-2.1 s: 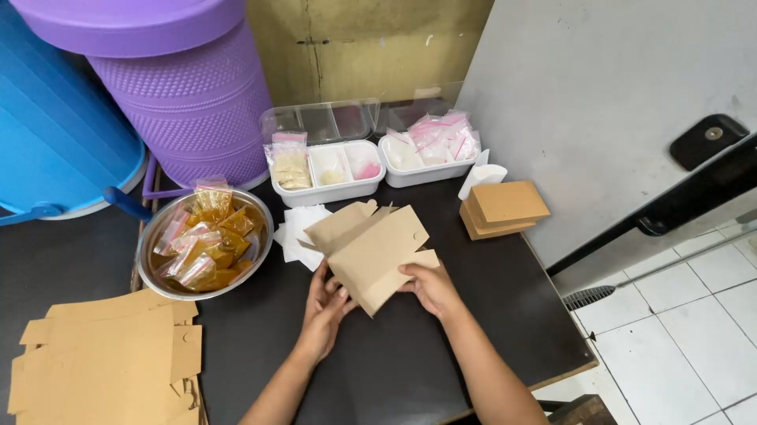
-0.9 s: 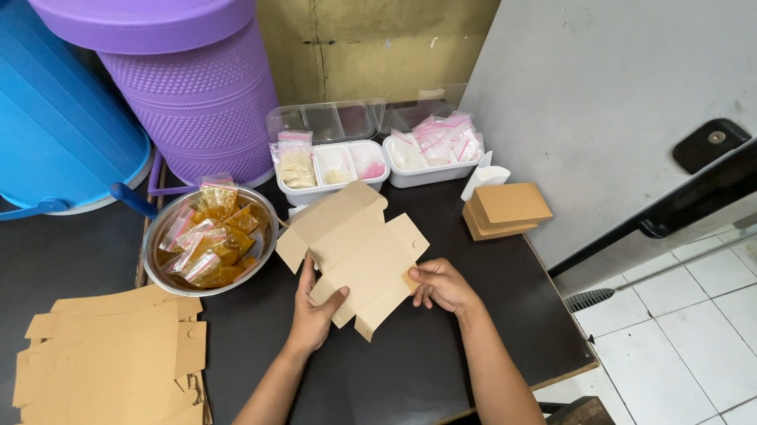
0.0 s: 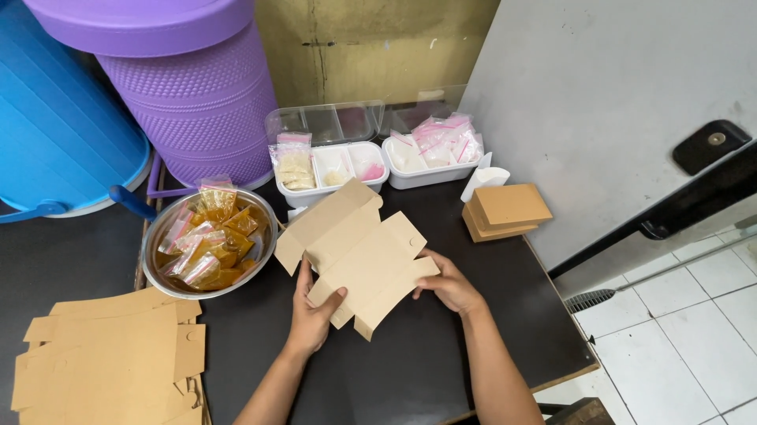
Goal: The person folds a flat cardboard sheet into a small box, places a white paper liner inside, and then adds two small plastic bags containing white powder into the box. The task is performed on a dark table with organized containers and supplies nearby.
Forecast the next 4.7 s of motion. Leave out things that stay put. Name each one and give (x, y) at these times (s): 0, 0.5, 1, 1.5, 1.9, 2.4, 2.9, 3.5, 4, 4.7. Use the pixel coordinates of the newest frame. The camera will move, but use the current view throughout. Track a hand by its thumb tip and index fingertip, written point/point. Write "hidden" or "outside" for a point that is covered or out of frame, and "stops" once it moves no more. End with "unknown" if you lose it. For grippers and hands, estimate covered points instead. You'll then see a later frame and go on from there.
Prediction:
brown die-cut cardboard box sheet: (356, 255) (379, 279) (366, 285) (355, 270) (349, 264) (376, 285) (377, 293) (370, 286) (381, 297) (391, 319)
left hand: (343, 287)/(311, 248) (363, 306)/(347, 253) (349, 287)/(346, 289) (339, 282)/(344, 276) (332, 280)/(337, 274) (352, 293)/(359, 286) (356, 293)/(360, 276) (348, 287)/(356, 286) (358, 296)/(366, 295) (351, 288)/(357, 282)
right hand: (414, 282)/(407, 260) (423, 266)/(415, 267) (401, 279)/(409, 286) (399, 288)/(419, 296) (399, 296)/(407, 297) (416, 277)/(420, 280) (401, 278)/(405, 284) (399, 280)/(411, 287) (429, 261)/(424, 263) (409, 262)/(412, 271)

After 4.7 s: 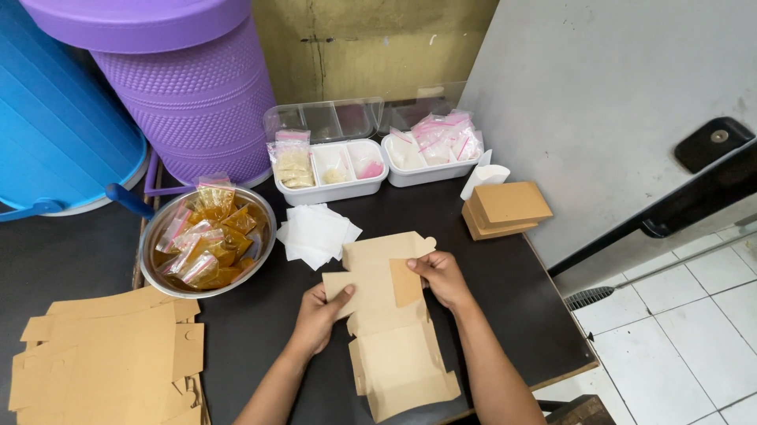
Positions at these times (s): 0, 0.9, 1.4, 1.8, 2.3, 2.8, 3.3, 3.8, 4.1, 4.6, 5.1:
brown die-cut cardboard box sheet: (390, 319) (378, 309) (388, 327) (386, 323) (387, 324) (388, 326) (387, 324) (382, 310) (383, 311) (392, 268) (368, 263)
left hand: (351, 288)/(356, 281) (335, 278)/(342, 271) (352, 291)/(359, 281) (349, 287)/(355, 279) (351, 289)/(355, 289) (353, 291)/(359, 289) (351, 289)/(354, 290) (344, 290)/(336, 253) (335, 292)/(329, 255) (349, 301)/(347, 259) (277, 275)/(336, 255)
right hand: (409, 261)/(412, 271) (402, 276)/(404, 280) (430, 244)/(400, 250) (410, 252)/(418, 263) (409, 252)/(410, 256) (417, 247)/(420, 263) (428, 253)/(411, 237) (411, 260)/(407, 230) (409, 258)/(405, 234) (443, 246)/(447, 228) (420, 258)/(429, 229)

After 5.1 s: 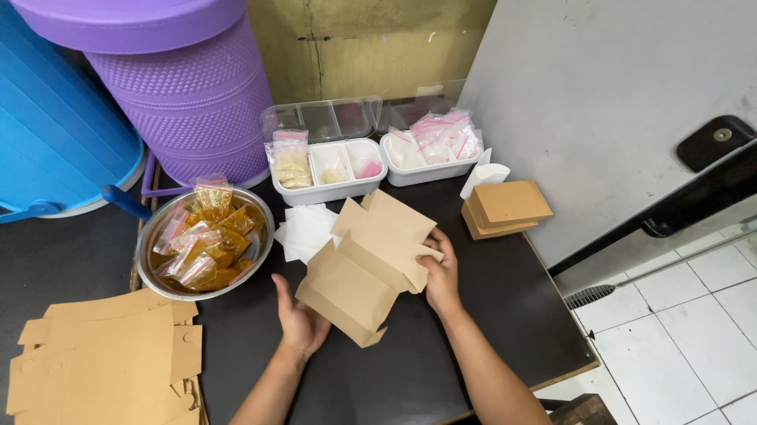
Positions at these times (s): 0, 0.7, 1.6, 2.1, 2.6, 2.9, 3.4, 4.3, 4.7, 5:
brown die-cut cardboard box sheet: (367, 263) (364, 264) (348, 260) (385, 288) (401, 288) (402, 276) (401, 246) (397, 225) (368, 217) (369, 216)
left hand: (274, 276)/(334, 255) (344, 286)/(311, 251) (303, 289)/(306, 256) (304, 287)/(335, 294) (399, 298)/(397, 286) (383, 224)/(391, 217) (380, 209)/(382, 198) (400, 217)/(413, 217) (397, 222)/(406, 216) (408, 230)/(422, 231)
right hand: (419, 258)/(428, 228) (406, 264)/(409, 250) (405, 259)/(411, 245) (432, 250)/(445, 236) (424, 242)/(428, 226) (412, 212)/(418, 207) (404, 246)/(398, 227) (427, 221)/(424, 220) (422, 230)/(413, 209) (428, 236)/(420, 227)

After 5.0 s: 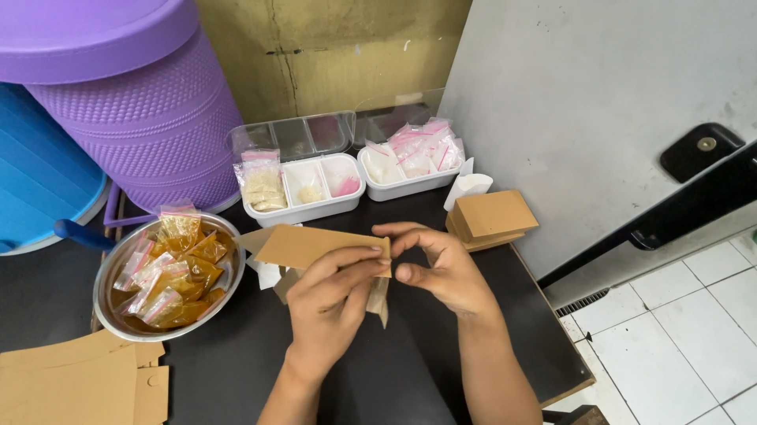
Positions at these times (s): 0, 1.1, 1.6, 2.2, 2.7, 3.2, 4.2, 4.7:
brown die-cut cardboard box sheet: (329, 251) (388, 254) (378, 236) (379, 261) (368, 247) (390, 269) (377, 253) (372, 249)
left hand: (371, 265)/(386, 267) (398, 266)/(395, 251) (389, 261)/(387, 254) (394, 279)/(377, 280) (386, 272)/(380, 260) (397, 280)/(408, 273) (358, 251)/(370, 246) (378, 264)/(382, 237)
right hand: (395, 270)/(388, 258) (405, 243)/(420, 244) (405, 244)/(415, 250) (404, 258)/(411, 218) (400, 261)/(402, 253) (413, 247)/(415, 242) (372, 303)/(382, 280) (404, 257)/(419, 252)

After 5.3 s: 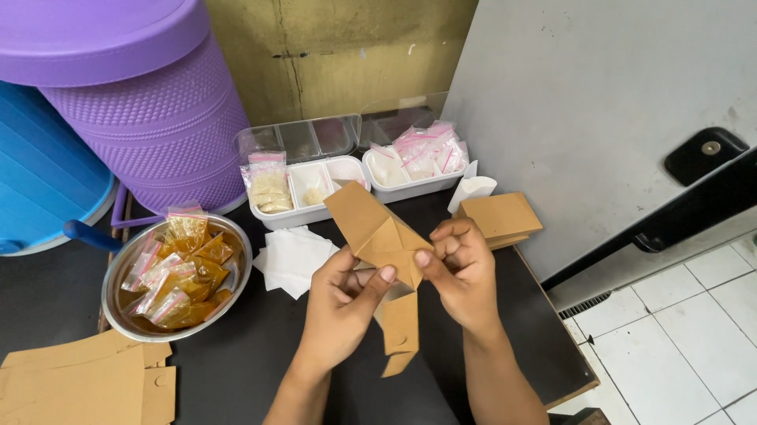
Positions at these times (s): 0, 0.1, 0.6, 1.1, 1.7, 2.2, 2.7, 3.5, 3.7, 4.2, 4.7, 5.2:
brown die-cut cardboard box sheet: (382, 250) (385, 252) (391, 248) (362, 240) (396, 233) (371, 274) (342, 254) (351, 232) (347, 234) (361, 236) (378, 237) (346, 259)
left hand: (391, 271)/(393, 251) (393, 274)/(396, 258) (406, 281)/(402, 268) (410, 291)/(417, 299) (408, 299)/(444, 266) (373, 279)/(391, 251) (387, 289)/(380, 250) (370, 276)/(356, 227) (349, 250)/(337, 209) (347, 255)/(350, 220) (390, 273)/(378, 243) (382, 271)/(365, 236)
right hand: (419, 251)/(433, 241) (420, 254)/(438, 243) (426, 266)/(451, 246) (450, 266)/(433, 230) (417, 300)/(482, 198) (389, 307)/(401, 231) (385, 294)/(403, 252) (398, 271)/(394, 252) (419, 262)/(404, 269) (429, 264)/(415, 278) (424, 272)/(415, 279) (419, 284)/(427, 262)

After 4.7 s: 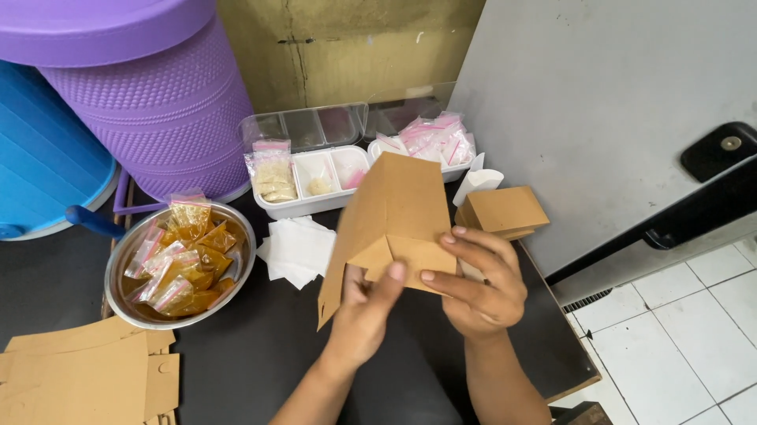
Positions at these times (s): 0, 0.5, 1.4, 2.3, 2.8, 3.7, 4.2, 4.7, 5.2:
brown die-cut cardboard box sheet: (387, 230) (354, 252) (344, 256) (350, 256) (351, 247) (365, 255) (353, 259) (370, 258) (373, 249)
left hand: (398, 267)/(385, 236) (391, 265)/(373, 229) (356, 201)/(367, 180) (397, 232)/(394, 226) (404, 248)/(398, 233) (411, 266)/(401, 265) (420, 282)/(420, 268) (424, 282)/(421, 270) (418, 283)/(413, 274)
right hand: (433, 267)/(425, 274) (428, 278)/(438, 256) (412, 272)/(431, 255) (431, 256)/(452, 256) (425, 242)/(434, 242) (429, 268)/(453, 249) (421, 261)/(433, 257) (440, 241)/(447, 241) (454, 245)/(456, 234)

